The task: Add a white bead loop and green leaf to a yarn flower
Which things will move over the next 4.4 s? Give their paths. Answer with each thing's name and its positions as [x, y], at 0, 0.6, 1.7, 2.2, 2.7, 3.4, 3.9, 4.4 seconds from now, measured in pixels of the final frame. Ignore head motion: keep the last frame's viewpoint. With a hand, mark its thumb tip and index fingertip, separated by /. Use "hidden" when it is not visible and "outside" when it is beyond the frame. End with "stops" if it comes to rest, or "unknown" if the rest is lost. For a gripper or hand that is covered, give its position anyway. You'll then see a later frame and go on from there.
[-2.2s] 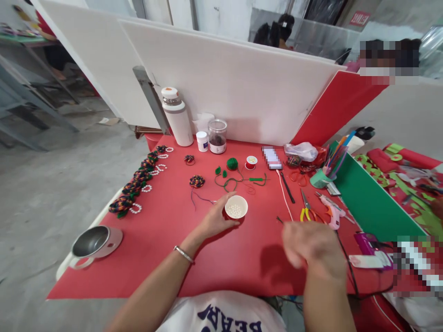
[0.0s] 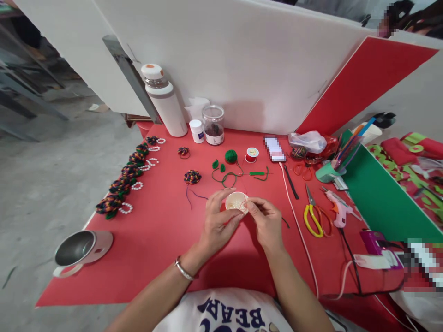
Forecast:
paper cup of white beads: [236, 202] [236, 202] [238, 204] [232, 206] [224, 207] [234, 204] [239, 204] [239, 204]
handful of white beads: hidden hidden hidden hidden hidden [215, 199] [214, 191] [230, 194]
thin craft wire: [246, 203] hidden hidden hidden hidden hidden hidden [250, 194]
left hand: [241, 213]/[244, 213] [238, 219]/[241, 216] [225, 187]/[231, 190] [216, 185]/[224, 195] unknown
right hand: [251, 201]/[250, 199] [252, 219]/[248, 220] [254, 201]/[250, 200] [242, 205]/[237, 204] [232, 212]/[225, 210] [248, 198]/[245, 199] [266, 189]/[263, 191] [255, 197]/[252, 201]

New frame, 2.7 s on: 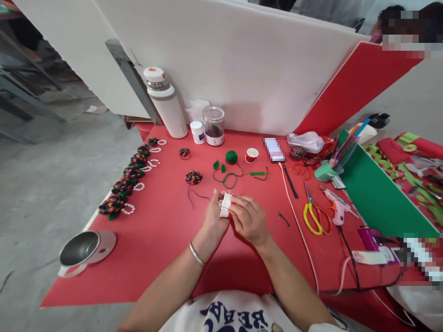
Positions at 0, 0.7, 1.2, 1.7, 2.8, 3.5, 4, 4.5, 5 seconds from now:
paper cup of white beads: [226, 206] [235, 203] [240, 203] stops
handful of white beads: hidden [217, 198] [215, 191] [232, 193] [231, 174] stops
thin craft wire: hidden hidden hidden [251, 193] [249, 170] [245, 167] stops
right hand: [234, 210]/[227, 209] [249, 197]/[246, 198] [267, 188]/[263, 190] [256, 196]/[253, 199] [253, 172]/[250, 177] [251, 169]/[249, 175] [249, 169]/[246, 174] stops

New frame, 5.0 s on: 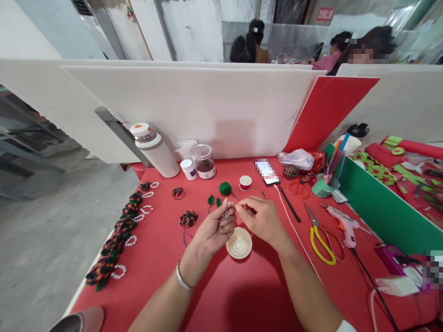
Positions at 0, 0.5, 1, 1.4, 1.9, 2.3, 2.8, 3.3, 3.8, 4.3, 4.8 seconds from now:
thin craft wire: [234, 206] hidden hidden hidden hidden hidden hidden [229, 206] [233, 207] [237, 207] [248, 204]
left hand: [229, 201]/[230, 207] [228, 201]/[227, 208] [226, 201]/[227, 208] [225, 201]/[227, 207] [226, 201]/[227, 206] [230, 202]/[229, 207] [229, 200]/[225, 208] [226, 198]/[223, 205] [229, 201]/[224, 209] [230, 203]/[229, 206] [245, 203]/[243, 201]
right hand: [239, 206]/[236, 212] [234, 207]/[231, 209] [235, 204]/[231, 205] [235, 204]/[231, 205] [234, 205]/[230, 205] [235, 203]/[232, 203] [233, 205]/[232, 207] [237, 202]/[234, 205] [234, 205]/[231, 206] [274, 218]/[271, 213] [305, 199]/[302, 198]

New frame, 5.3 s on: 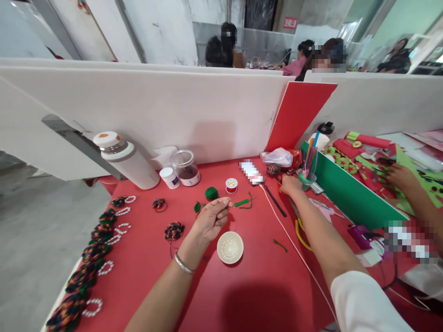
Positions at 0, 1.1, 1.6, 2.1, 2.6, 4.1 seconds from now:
red-handled scissors: [281, 180] [250, 216] stops
left hand: [230, 200]/[228, 201] [239, 207]/[236, 208] stops
right hand: [283, 185]/[284, 180] [244, 220]/[237, 201] [248, 215]/[236, 203] [244, 217]/[236, 205] [242, 219]/[237, 209] [240, 219]/[237, 208]

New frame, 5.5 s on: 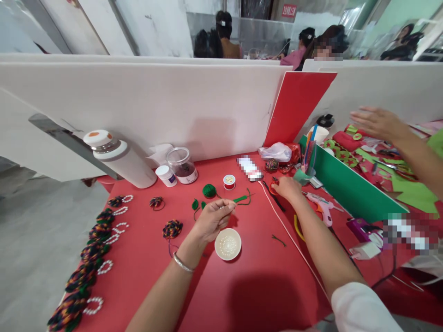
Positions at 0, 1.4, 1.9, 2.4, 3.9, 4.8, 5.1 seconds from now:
yellow-handled pliers: [298, 226] [290, 222] [253, 227] [253, 226] [294, 216] stops
left hand: [236, 205]/[234, 208] [231, 205]/[229, 206] [232, 207]/[230, 205] [233, 206]/[231, 206] [230, 204]/[229, 207] [225, 200]/[227, 200] [223, 199]/[221, 204]
right hand: [272, 184]/[278, 183] [281, 219]/[284, 195] [243, 230]/[243, 202] [243, 230]/[243, 203] [251, 204]/[246, 201] [223, 197]/[223, 190] [221, 198]/[220, 192]

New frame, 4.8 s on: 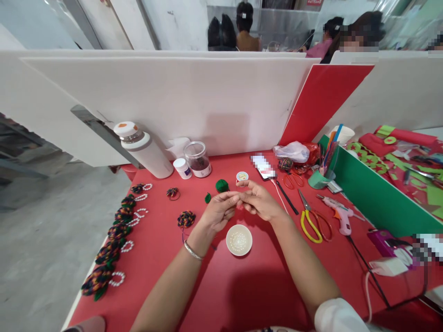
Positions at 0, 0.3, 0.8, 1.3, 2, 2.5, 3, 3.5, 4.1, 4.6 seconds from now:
left hand: [239, 197]/[240, 196] [237, 195]/[235, 200] [229, 193]/[232, 190] [232, 195]/[233, 189] [233, 196]/[233, 190] [232, 187]/[233, 196] [233, 186]/[234, 198] [233, 186]/[232, 198] [234, 188]/[231, 199] [233, 189]/[226, 203]
right hand: [238, 193]/[237, 186] [236, 194]/[234, 188] [242, 194]/[241, 197] [242, 195]/[240, 198] [243, 196]/[243, 200] [241, 195]/[239, 200] [240, 198]/[237, 203] [239, 198]/[237, 203] [238, 196]/[233, 198] [235, 200]/[234, 202]

